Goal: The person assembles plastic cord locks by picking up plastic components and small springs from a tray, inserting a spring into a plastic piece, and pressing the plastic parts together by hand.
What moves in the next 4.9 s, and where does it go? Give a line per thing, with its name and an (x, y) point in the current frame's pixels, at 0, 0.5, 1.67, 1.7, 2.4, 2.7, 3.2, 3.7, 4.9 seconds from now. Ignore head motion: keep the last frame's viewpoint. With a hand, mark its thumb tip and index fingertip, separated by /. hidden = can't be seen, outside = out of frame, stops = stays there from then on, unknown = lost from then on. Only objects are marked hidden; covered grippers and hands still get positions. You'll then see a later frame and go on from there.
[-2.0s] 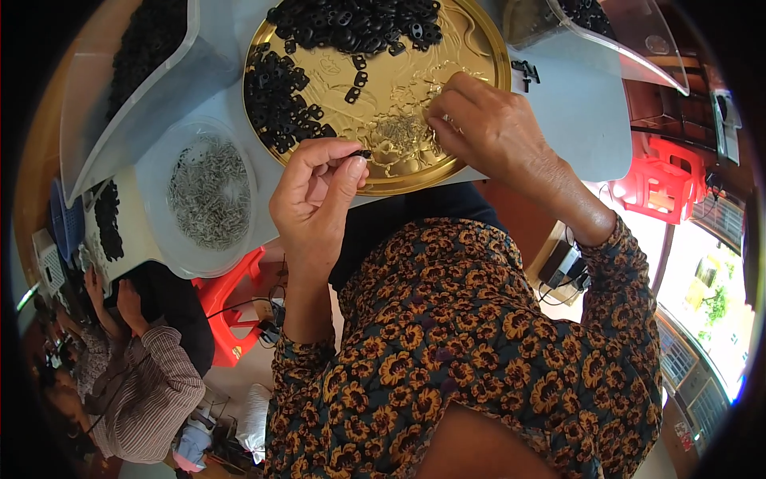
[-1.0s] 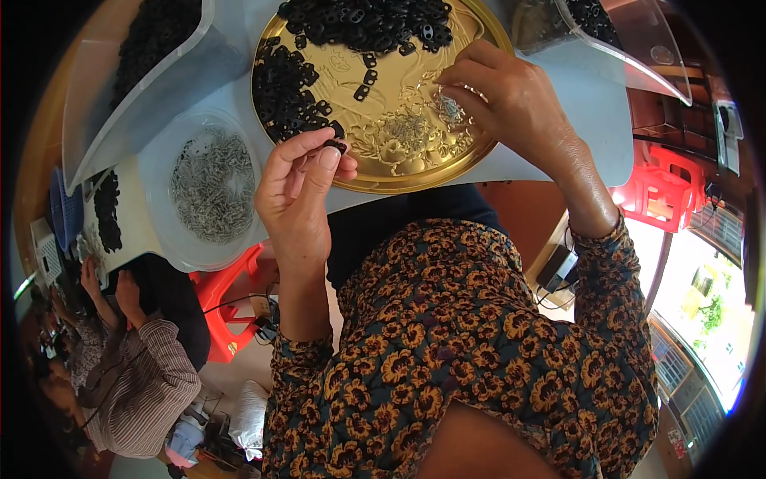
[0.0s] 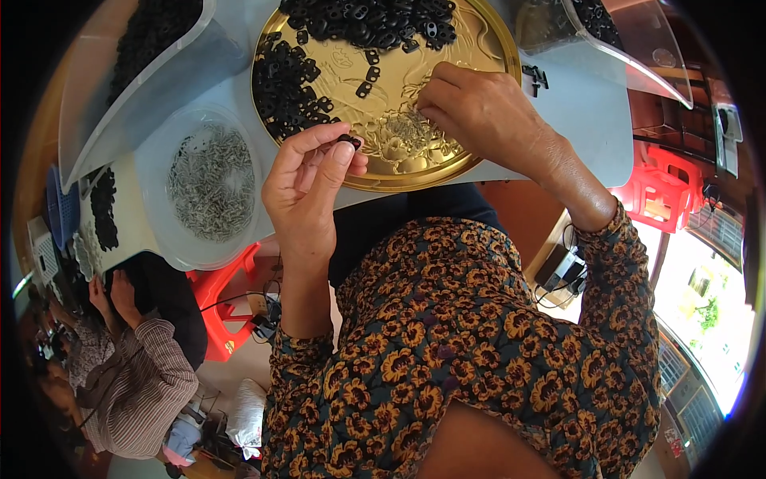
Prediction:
small black plastic cord lock plunger: (349, 141) (335, 143) (360, 145) (361, 146) (408, 128) (414, 123) (408, 119) stops
tiny metal spring: hidden hidden hidden hidden (422, 117) (416, 108) (420, 99) (413, 104) (413, 105)
left hand: (344, 147)/(340, 126) (330, 148)/(326, 127) (353, 150)/(351, 128) (355, 151)/(353, 129) (400, 136)/(400, 118) (405, 131)/(402, 111) (404, 124)/(397, 103) stops
right hand: (436, 108)/(441, 105) (455, 156)/(462, 151) (453, 133)/(452, 127) (452, 133)/(451, 127) (437, 117)/(432, 103) (425, 112)/(418, 100) (432, 104)/(420, 88) (428, 107)/(417, 89) (431, 102)/(421, 80)

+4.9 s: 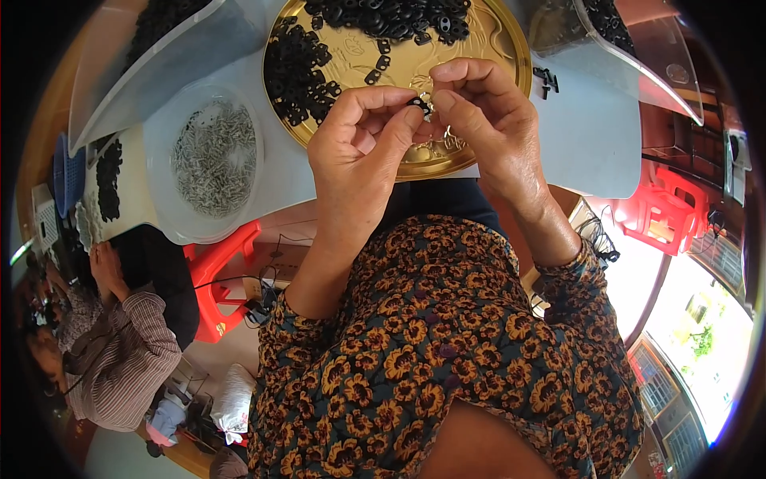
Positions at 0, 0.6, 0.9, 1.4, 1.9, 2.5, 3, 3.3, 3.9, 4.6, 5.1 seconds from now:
small black plastic cord lock plunger: (420, 107) (420, 108) (420, 108) (420, 117) (411, 109) (406, 107) (411, 111) (408, 107) (413, 107) (410, 104) (405, 102)
left hand: (414, 113)/(410, 93) (414, 115)/(411, 97) (414, 115)/(410, 99) (409, 119)/(411, 104) (407, 114)/(402, 99) (398, 115)/(391, 96) (404, 117)/(400, 100) (404, 113)/(399, 100) (408, 110)/(403, 96) (406, 109)/(402, 98) (401, 107)/(397, 96)
right hand: (445, 97)/(438, 74) (443, 98)/(435, 77) (437, 102)/(430, 78) (432, 109)/(421, 78) (436, 99)/(422, 73) (433, 109)/(423, 81) (430, 106)/(419, 84) (427, 107)/(415, 92) (431, 107)/(432, 84) (429, 99)/(422, 80) (422, 112)/(418, 80)

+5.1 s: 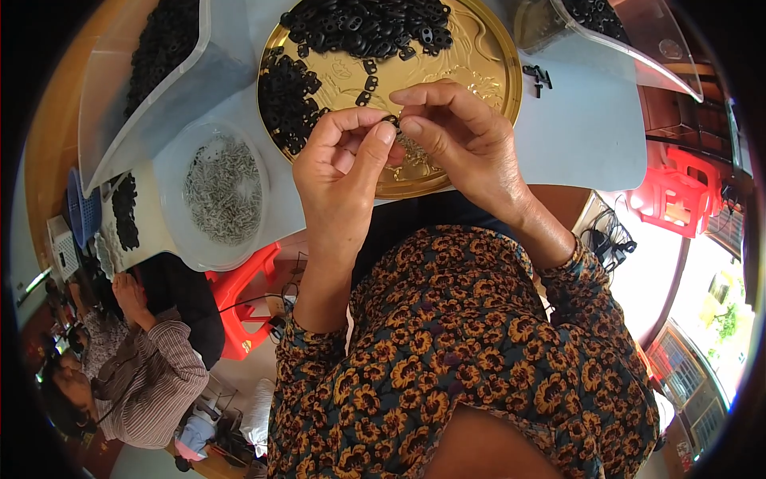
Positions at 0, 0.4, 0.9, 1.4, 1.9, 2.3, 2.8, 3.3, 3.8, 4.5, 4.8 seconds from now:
small black plastic cord lock plunger: (390, 122) (387, 126) (347, 150) (350, 149) (362, 145) (363, 142) (363, 138) (365, 123) (371, 126) (373, 125) (363, 125)
black oval cord lock housing: hidden hidden hidden hidden hidden hidden (380, 70) (386, 82) (390, 84) (383, 106) (381, 106)
left hand: (387, 128)/(382, 116) (387, 133)/(382, 122) (340, 156)/(339, 144) (343, 152)/(342, 142) (354, 150)/(357, 138) unknown
right hand: (409, 129)/(400, 98) (404, 130)/(396, 98) (400, 79)/(393, 71) (446, 62)/(444, 51) (416, 62)/(413, 47) (407, 56)/(402, 43) (405, 72)/(385, 58) (397, 87)/(384, 80) (407, 86)/(398, 69) (402, 118)/(396, 90) (398, 127)/(392, 93)

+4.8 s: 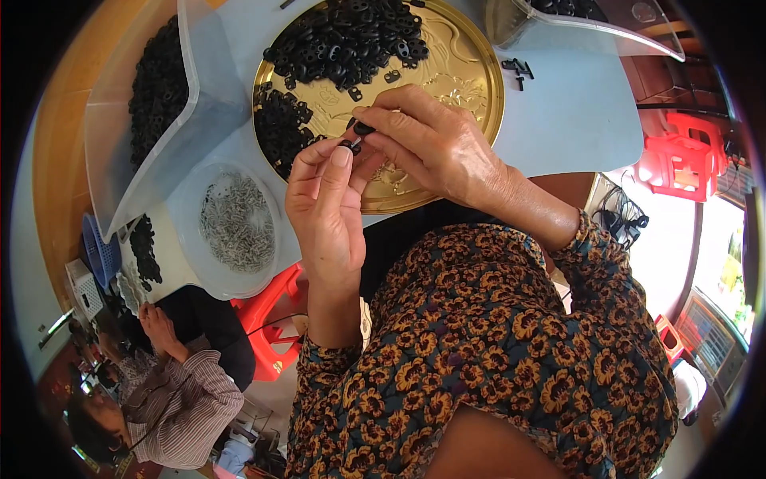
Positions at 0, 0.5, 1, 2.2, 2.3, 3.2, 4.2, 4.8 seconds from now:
small black plastic cord lock plunger: (349, 147) (354, 145) (356, 134) (359, 129) (359, 129) (365, 146) hidden hidden
black oval cord lock housing: (364, 127) (373, 109) (372, 117) (369, 122) (369, 122) (365, 141) hidden hidden
left hand: (338, 155)/(340, 138) (342, 149)/(343, 134) (347, 139)/(344, 126) (356, 136)/(351, 129) (356, 136)/(351, 129) (363, 149)/(376, 125) (316, 166)/(314, 145) (327, 159)/(329, 140)
right hand: (383, 143)/(371, 113) (389, 109)/(375, 97) (394, 118)/(374, 108) (384, 128)/(371, 109) (384, 129)/(372, 109) (389, 138)/(368, 91) (510, 14)/outside (404, 78)/(405, 67)

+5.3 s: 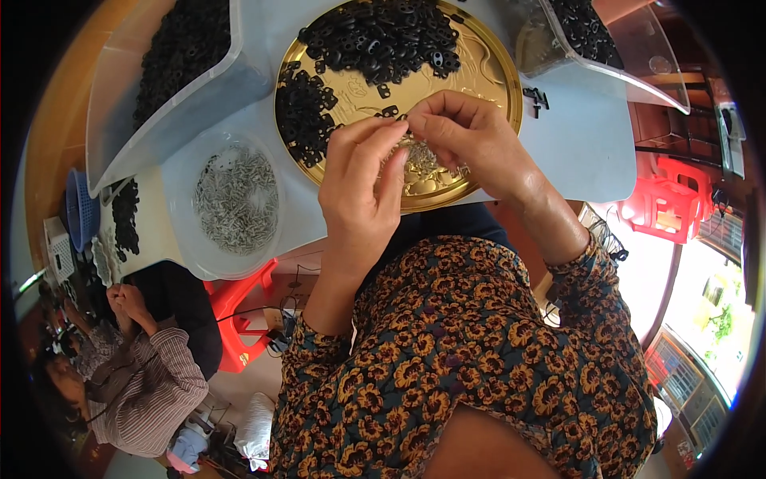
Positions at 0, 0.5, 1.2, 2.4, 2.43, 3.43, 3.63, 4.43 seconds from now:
small black plastic cord lock plunger: (402, 120) (401, 169) (358, 168) (372, 149) (374, 148) (373, 145) (381, 145) (384, 139)
left hand: (400, 149)/(399, 125) (392, 176)/(391, 161) (354, 174)/(349, 159) (370, 155)/(367, 141) (371, 153)/(369, 139) (370, 153)/(366, 134) (376, 151)/(374, 139) (381, 144)/(377, 130)
right hand: (418, 120)/(410, 124) (416, 185)/(417, 175) (470, 110)/(470, 105) (473, 102)/(470, 94) (474, 103)/(470, 94) (465, 98)/(465, 90) (464, 96)/(467, 88) (443, 108)/(437, 100)

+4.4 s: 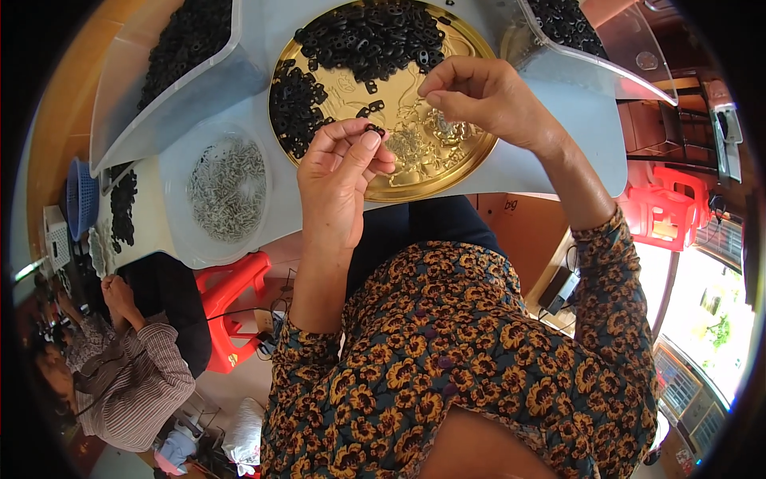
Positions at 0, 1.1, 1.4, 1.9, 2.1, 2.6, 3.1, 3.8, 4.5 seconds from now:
small black plastic cord lock plunger: (375, 131) (391, 136) (385, 137) (388, 135) (389, 137) (388, 140) (384, 137) (389, 144) (394, 148)
tiny metal spring: (421, 99) (396, 125) (390, 131) (393, 128) (391, 128) hidden hidden hidden hidden
left hand: (371, 136)/(368, 123) (384, 141)/(382, 126) (379, 144)/(377, 132) (381, 136)/(380, 124) (383, 142)/(381, 126) (387, 147)/(385, 133) (381, 142)/(379, 127) (386, 150)/(386, 133) (387, 156)/(389, 141)
right hand: (434, 103)/(429, 95) (410, 128)/(400, 108) (400, 136)/(396, 111) (406, 132)/(398, 114) (406, 133)/(397, 111) (400, 141)/(398, 125) (417, 128)/(410, 109) (407, 139)/(395, 118) (407, 144)/(403, 100)

